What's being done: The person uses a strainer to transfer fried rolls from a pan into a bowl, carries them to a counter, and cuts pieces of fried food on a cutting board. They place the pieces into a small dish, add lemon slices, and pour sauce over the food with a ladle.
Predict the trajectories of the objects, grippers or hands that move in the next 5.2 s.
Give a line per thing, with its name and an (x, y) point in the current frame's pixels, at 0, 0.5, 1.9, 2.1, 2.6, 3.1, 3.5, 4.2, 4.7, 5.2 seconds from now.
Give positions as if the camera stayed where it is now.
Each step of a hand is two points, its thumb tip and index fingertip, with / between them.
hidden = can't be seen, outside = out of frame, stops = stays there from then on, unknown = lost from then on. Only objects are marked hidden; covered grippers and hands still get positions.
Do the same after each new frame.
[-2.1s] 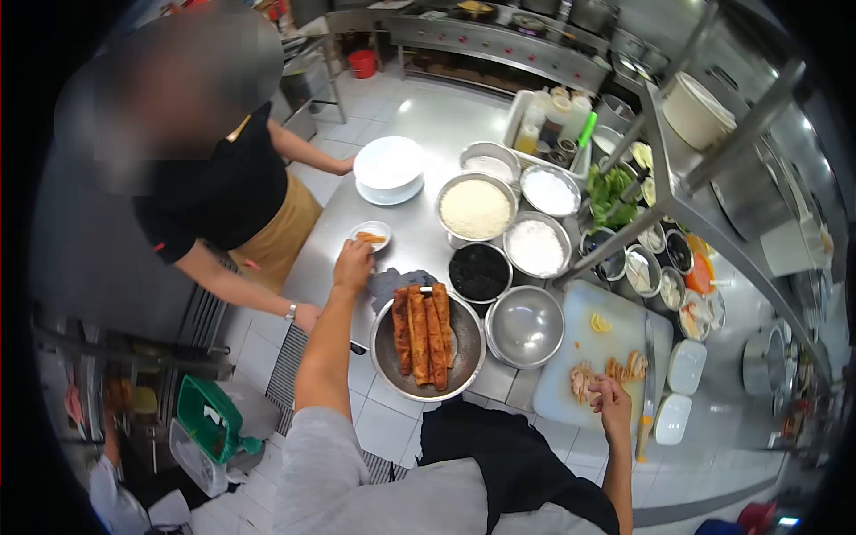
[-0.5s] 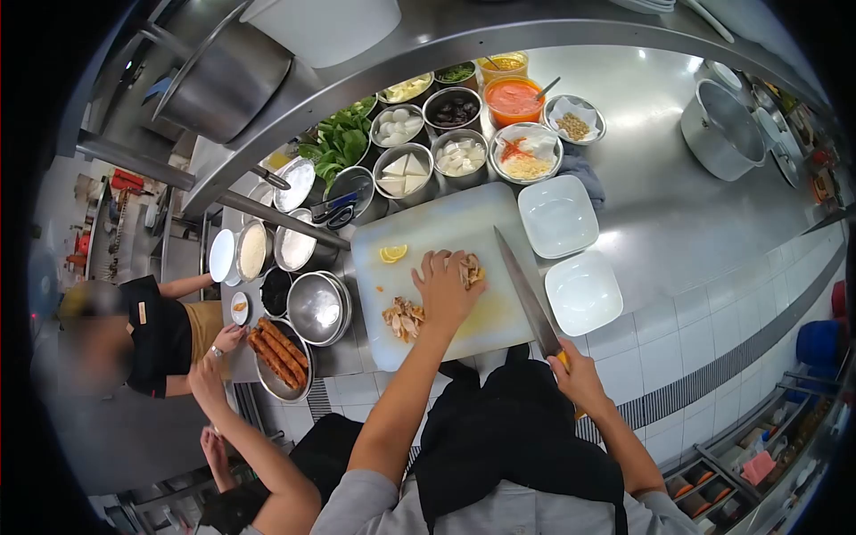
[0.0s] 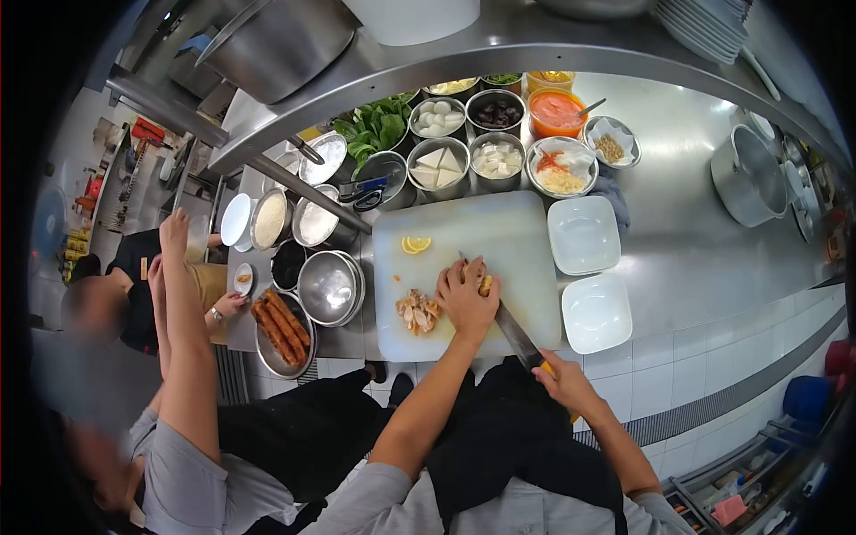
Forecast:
large knife with orange handle: (518, 338) (566, 349) (481, 350) (468, 371) (600, 401) (679, 372) (553, 324) (479, 276) stops
pile of sliced fried chicken: (479, 281) (553, 246) (595, 312) stops
pile of chopped fried chicken: (419, 312) (419, 312) (427, 308) (423, 306) (580, 316) hidden hidden hidden hidden hidden
left hand: (496, 278)/(477, 254) (560, 240)/(560, 228) (438, 304)/(406, 287) (431, 303)/(419, 292) (589, 312)/(584, 304) (589, 323)/(589, 303) (471, 370)/(463, 358) (432, 319)/(429, 296) (583, 335)/(596, 304) (590, 329)/(600, 306)
right hand: (536, 368)/(540, 349) (571, 373)/(571, 354) (509, 383)/(508, 366) (486, 389)/(486, 371) (606, 432)/(606, 411) (676, 414)/(678, 396) (579, 364)/(578, 339) (602, 314)/(610, 297) (602, 319)/(611, 302) (615, 321)/(621, 306)

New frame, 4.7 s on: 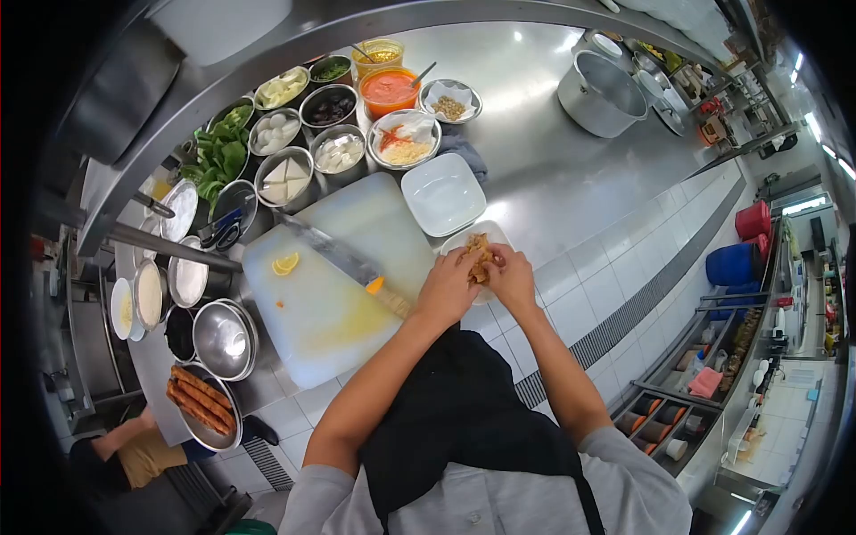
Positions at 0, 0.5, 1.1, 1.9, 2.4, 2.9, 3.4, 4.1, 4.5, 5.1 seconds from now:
left hand: (477, 283)/(477, 250) (482, 276)/(483, 252) (474, 279)/(479, 242) (476, 271)/(478, 237) (472, 272)/(473, 241) (471, 283)/(474, 249) (481, 283)/(483, 255) (469, 277)/(468, 258) (305, 278)/(291, 270) (296, 265)/(288, 259)
right hand: (490, 262)/(493, 244) (504, 260)/(503, 244) (497, 277)/(499, 256) (490, 279)/(491, 268) (502, 265)/(503, 260) (498, 284)/(501, 267) (503, 260)/(509, 243) (506, 265)/(510, 250) (502, 269)/(503, 258) (339, 325)/(331, 314)

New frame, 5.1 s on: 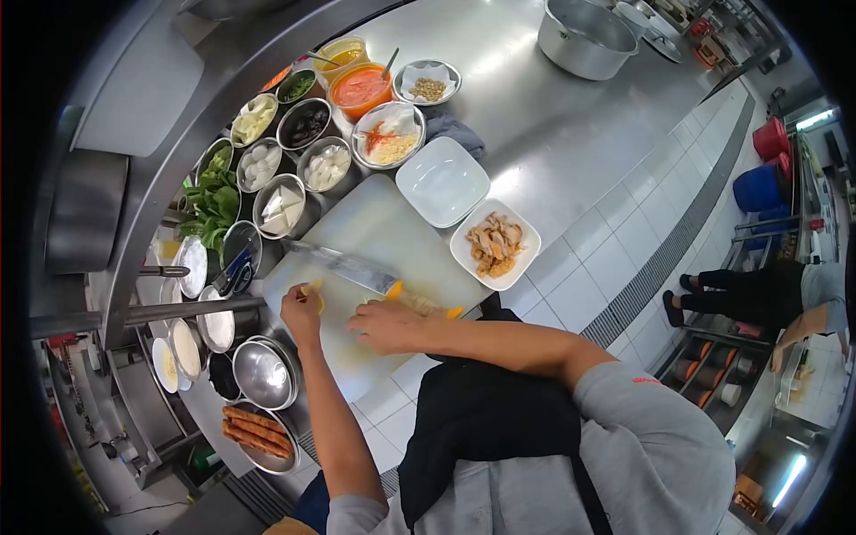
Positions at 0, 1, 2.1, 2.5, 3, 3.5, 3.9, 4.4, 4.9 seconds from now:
lemon slice: (309, 292) (322, 361) (319, 357) (427, 287) (467, 264) (499, 247) stops
lemon slice: hidden (307, 309) (405, 343) (523, 270) (499, 225) stops
left hand: (312, 287)/(304, 283) (322, 359)/(318, 354) (317, 355)/(310, 343) (425, 289)/(421, 268) (485, 246)/(484, 231) (494, 246)/(485, 233) (493, 242)/(480, 237) (491, 246)/(475, 243) (497, 247)/(480, 237)
right hand: (364, 338)/(354, 328) (325, 328)/(313, 318) (407, 343)/(403, 328) (528, 268)/(528, 260) (504, 211)/(493, 202) (500, 210)/(493, 207) (500, 213)/(494, 209) (501, 217)/(497, 212) (512, 215)/(506, 208)

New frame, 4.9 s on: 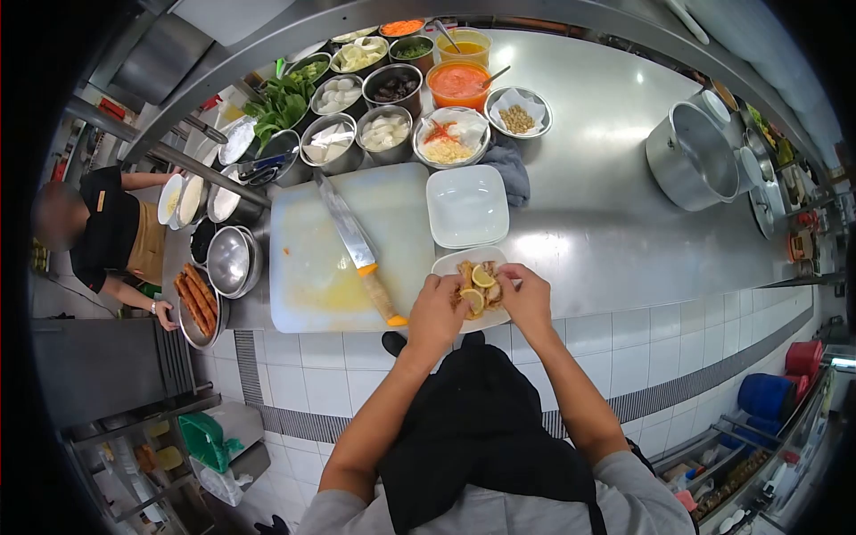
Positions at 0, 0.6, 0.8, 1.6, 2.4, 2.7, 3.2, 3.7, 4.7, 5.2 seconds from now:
white square dish: (473, 288) (473, 288) (473, 288) (473, 288) (473, 288) (473, 288) (473, 288) (473, 288) (485, 297) (405, 247)
pile of sliced fried chicken: (477, 288) (484, 297) (484, 294) (482, 288) (478, 287) (478, 287) (478, 287) (478, 287) (474, 295) (379, 242)
lemon slice: (472, 301) (478, 303) (478, 303) (480, 302) (469, 297) (468, 303) (453, 289) (470, 276) (485, 285) (398, 247)
lemon slice: (481, 277) (488, 273) (490, 272) (490, 272) (486, 278) (482, 278) (479, 281) (485, 288) (495, 299) (413, 244)
left hand: (467, 296)/(459, 278) (483, 283)/(494, 269) (484, 275)/(492, 263) (477, 273)/(477, 265) (471, 298)/(466, 281) (468, 295)/(463, 284) (454, 280)/(456, 270) (472, 265)/(477, 257) (403, 255)/(409, 238) (358, 234)/(369, 215)
right hand: (504, 277)/(504, 268) (495, 294)/(506, 279) (503, 291)/(511, 278) (501, 286)/(499, 272) (486, 289)/(493, 275) (488, 288)/(494, 277) (486, 293)/(491, 287) (478, 294)/(475, 305) (516, 309)/(511, 318) (458, 228)/(460, 239)

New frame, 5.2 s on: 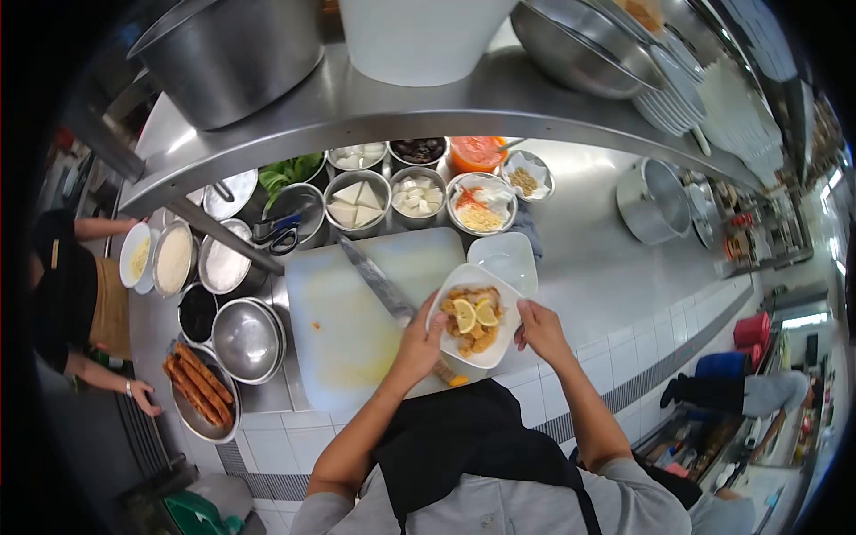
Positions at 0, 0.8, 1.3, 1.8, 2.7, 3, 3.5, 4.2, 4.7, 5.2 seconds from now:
white square dish: (475, 316) (412, 303) (419, 297) (411, 272) (426, 149) (442, 122) (447, 136) (419, 194) (424, 195) (433, 192)
pile of sliced fried chicken: (472, 318) (417, 302) (425, 299) (417, 273) (425, 153) (442, 125) (448, 137) (422, 196) (425, 198) (434, 197)
lemon slice: (463, 316) (416, 298) (423, 305) (418, 272) (420, 143) (436, 117) (440, 129) (411, 185) (412, 189) (420, 188)
lemon slice: (486, 313) (431, 282) (435, 286) (431, 256) (431, 135) (444, 110) (451, 121) (426, 173) (429, 176) (441, 179)
metal ladle: hidden (450, 93) (465, 99) (476, 108) (486, 106) (482, 90) (475, 111) (452, 154) (438, 141) (441, 166)
left hand: (446, 312)/(440, 288) (395, 314)/(378, 301) (404, 319)/(390, 309) (400, 285)/(383, 274) (405, 146)/(389, 145) (428, 122)/(408, 120) (423, 129)/(416, 131) (390, 189)/(383, 184) (388, 193)/(384, 187) (393, 193)/(392, 190)
right hand: (523, 296)/(516, 303) (459, 81)/(459, 70) (458, 74)/(459, 70) (489, 94)/(489, 92) (504, 90)/(500, 91) (516, 75)/(514, 77) (534, 85)/(528, 86) (516, 116)/(506, 120) (505, 118)/(494, 121) (512, 141)/(500, 144)

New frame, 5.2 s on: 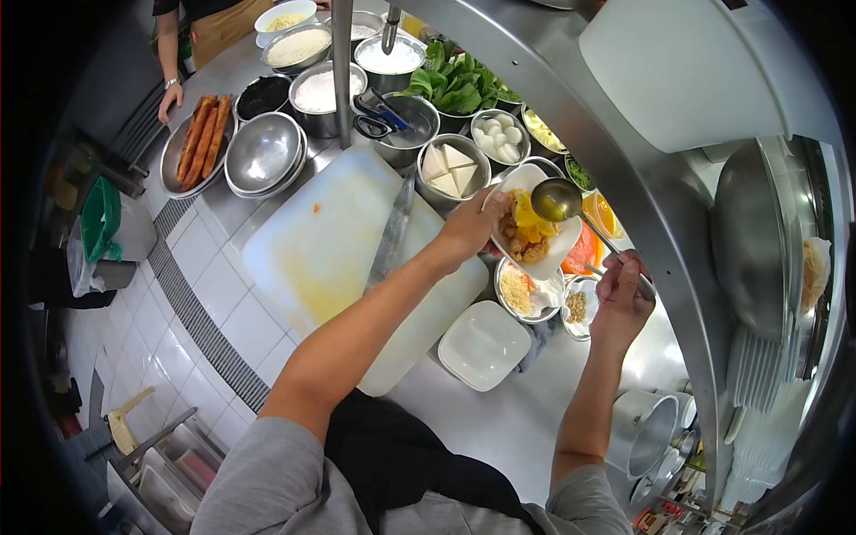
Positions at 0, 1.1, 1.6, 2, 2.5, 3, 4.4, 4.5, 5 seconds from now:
white square dish: (532, 222) (539, 216) (491, 219) (500, 217) (521, 217) (526, 233) (496, 251) (466, 267) (343, 329)
pile of sliced fried chicken: (527, 227) (537, 219) (487, 223) (496, 221) (516, 222) (521, 238) (494, 256) (463, 270) (341, 334)
lemon slice: (523, 210) (532, 206) (481, 215) (492, 209) (511, 208) (516, 224) (482, 244) (448, 262) (326, 332)
lemon slice: (544, 223) (554, 213) (504, 217) (513, 214) (533, 214) (538, 232) (511, 250) (480, 266) (352, 326)
metal ladle: (568, 209) hidden (606, 228) (614, 230) (601, 228) (576, 226) hidden hidden hidden
left hand: (503, 187)/(502, 187) (511, 191)/(509, 182) (458, 199)/(457, 188) (469, 197)/(467, 185) (495, 194)/(490, 186) (497, 202)/(497, 195) (459, 232)/(465, 226) (424, 252)/(433, 243) (296, 331)/(303, 307)
right hand: (632, 259)/(620, 251) (656, 251)/(653, 244) (630, 224)/(627, 223) (634, 234)/(632, 234) (671, 250)/(667, 245) (635, 267)/(625, 261) (655, 264)/(650, 262) (648, 256)/(643, 255) (627, 240)/(630, 243)

